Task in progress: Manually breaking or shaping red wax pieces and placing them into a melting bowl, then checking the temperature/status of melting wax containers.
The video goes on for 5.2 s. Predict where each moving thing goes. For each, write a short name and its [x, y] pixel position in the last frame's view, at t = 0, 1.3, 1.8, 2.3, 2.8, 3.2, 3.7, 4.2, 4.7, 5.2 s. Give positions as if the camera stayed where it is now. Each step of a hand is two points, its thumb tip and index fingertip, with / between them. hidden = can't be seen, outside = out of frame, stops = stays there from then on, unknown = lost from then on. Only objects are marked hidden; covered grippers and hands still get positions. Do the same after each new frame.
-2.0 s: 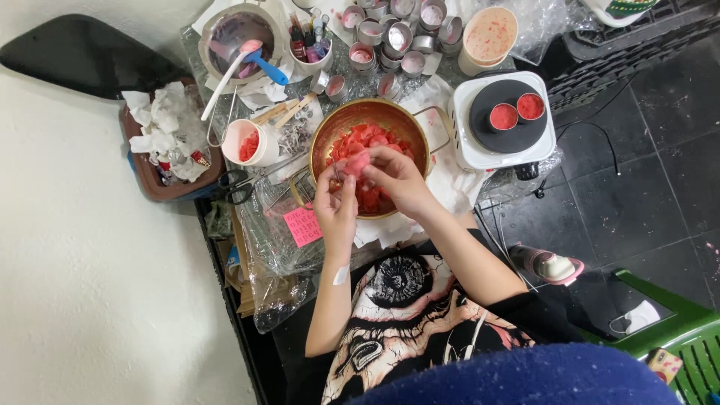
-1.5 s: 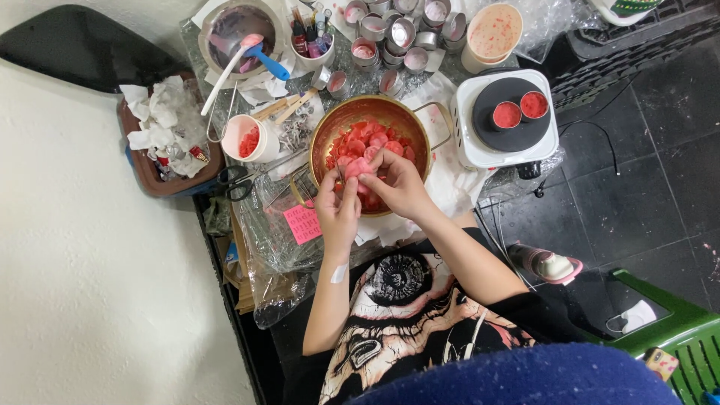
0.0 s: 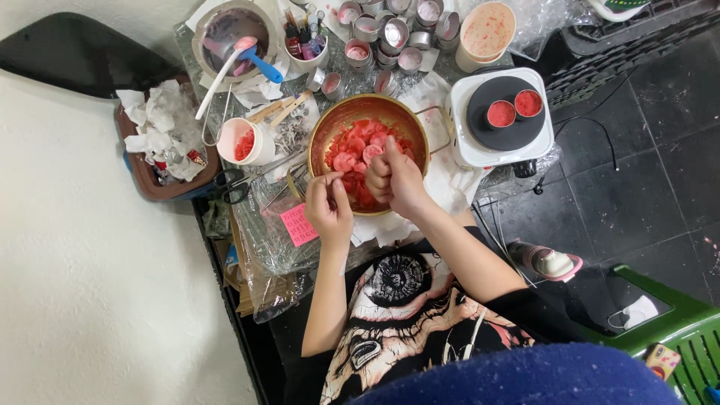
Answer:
oblong pink wax piece: hidden [361, 136] [332, 141] stops
pink-handled metal pick: [335, 177] [345, 186] [344, 186] [339, 190] [341, 188] [348, 195] [387, 171] [546, 114] [539, 117] [541, 119]
left hand: [335, 179]/[338, 176] [343, 188]/[347, 184] [343, 190]/[348, 184] [335, 195]/[341, 184] [333, 195]/[337, 184] [332, 202]/[348, 194] [361, 178]/[357, 167] [322, 169]/[312, 157] [316, 170]/[301, 157] [316, 170]/[304, 161]
right hand: [391, 137]/[395, 173] [393, 138]/[369, 123] [407, 129]/[401, 147] [392, 145]/[375, 136] [378, 185]/[373, 177] [358, 220]/[359, 206] [391, 169]/[379, 168] [557, 108]/[538, 116] [545, 108]/[533, 120] [549, 110]/[537, 125]

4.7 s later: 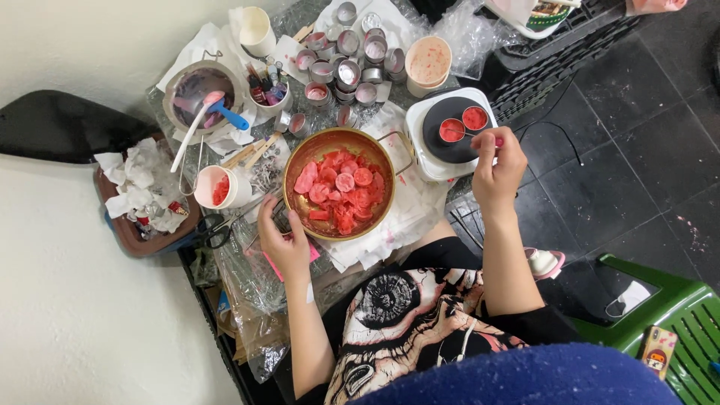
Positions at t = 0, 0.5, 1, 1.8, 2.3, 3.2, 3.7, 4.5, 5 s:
pink-handled metal pick: [485, 138] [487, 141] [490, 139] [487, 138] [482, 140] [513, 128] stops
right hand: [488, 131]/[481, 142] [491, 132]/[485, 146] [495, 131]/[488, 142] [490, 132]/[483, 141] [479, 134]/[475, 140] [524, 123]/[511, 130] stops

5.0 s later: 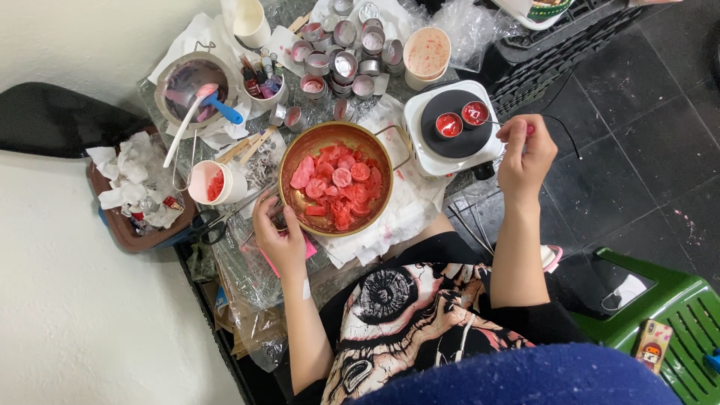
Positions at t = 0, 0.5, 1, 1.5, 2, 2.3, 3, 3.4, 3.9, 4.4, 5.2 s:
pink-handled metal pick: [512, 126] [508, 123] [510, 122] [514, 127] [515, 122] [509, 122] [513, 123] [512, 124] [507, 127] [509, 127] [487, 131]
right hand: [523, 117]/[511, 126] [514, 116]/[505, 124] [521, 114]/[510, 123] [523, 118]/[512, 129] [527, 115]/[517, 123] [515, 116]/[506, 123] [522, 116]/[512, 124] [519, 118]/[508, 127] [514, 117]/[501, 128] [519, 120]/[506, 127] [489, 124]/[481, 134]

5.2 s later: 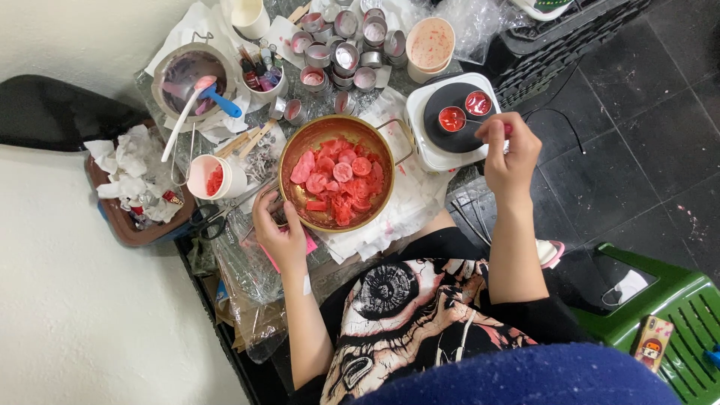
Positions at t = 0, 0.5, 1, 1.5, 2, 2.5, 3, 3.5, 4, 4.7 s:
pink-handled metal pick: [491, 125] [519, 114] [513, 117] [516, 121] [515, 121] [515, 121] [515, 121] [492, 126] stops
right hand: [492, 118]/[484, 128] [529, 108]/[517, 115] [519, 108]/[509, 119] [525, 111]/[515, 122] [524, 112]/[512, 121] [524, 111]/[513, 121] [522, 112]/[511, 121] [496, 116]/[488, 126] stops

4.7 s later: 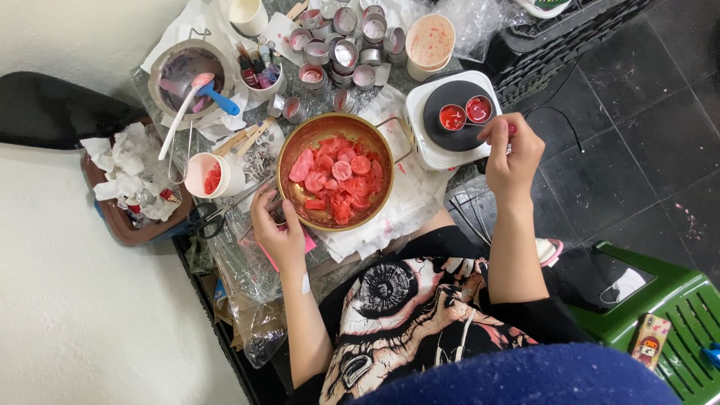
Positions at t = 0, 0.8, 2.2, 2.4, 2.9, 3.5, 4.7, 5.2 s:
pink-handled metal pick: [494, 127] [492, 123] [466, 164] [414, 170] [420, 171] [421, 167] [387, 194] [319, 267]
left hand: [285, 199]/[273, 191] [287, 200]/[274, 191] [287, 200]/[274, 192] [287, 202]/[277, 200] [287, 201]/[278, 201] [289, 202]/[279, 203] [242, 244]/[245, 239] [290, 227]/[278, 230]
right hand: [499, 116]/[489, 128] [495, 114]/[486, 125] [479, 135]/[468, 148] [419, 164]/[416, 173] [428, 165]/[427, 176] [422, 165]/[419, 169] [390, 194]/[378, 189] [316, 278]/[310, 263]

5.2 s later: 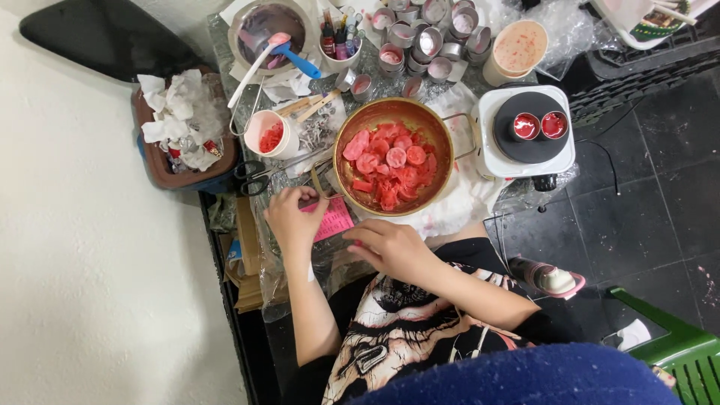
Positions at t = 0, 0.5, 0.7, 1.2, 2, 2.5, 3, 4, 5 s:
metal tweezers: [308, 202] [307, 202] [289, 221] [388, 208] [540, 141] [544, 137] [544, 135] [514, 138] [397, 154]
small metal tin of red wax: [525, 126] [525, 126] [525, 126] [525, 126] [525, 126] [525, 126] [524, 126] [497, 130] [381, 141]
left hand: [326, 199]/[314, 199] [320, 195]/[309, 197] [302, 214]/[293, 215] [387, 215]/[384, 208] [313, 184]/[314, 177] [316, 184]/[314, 178] stops
right hand: [351, 252]/[348, 236] [348, 246]/[343, 215] [353, 248]/[344, 227] [392, 220]/[390, 204] [540, 146]/[548, 136] [542, 144]/[548, 130] [546, 139]/[552, 130] [521, 140]/[525, 135] [405, 160]/[401, 171]

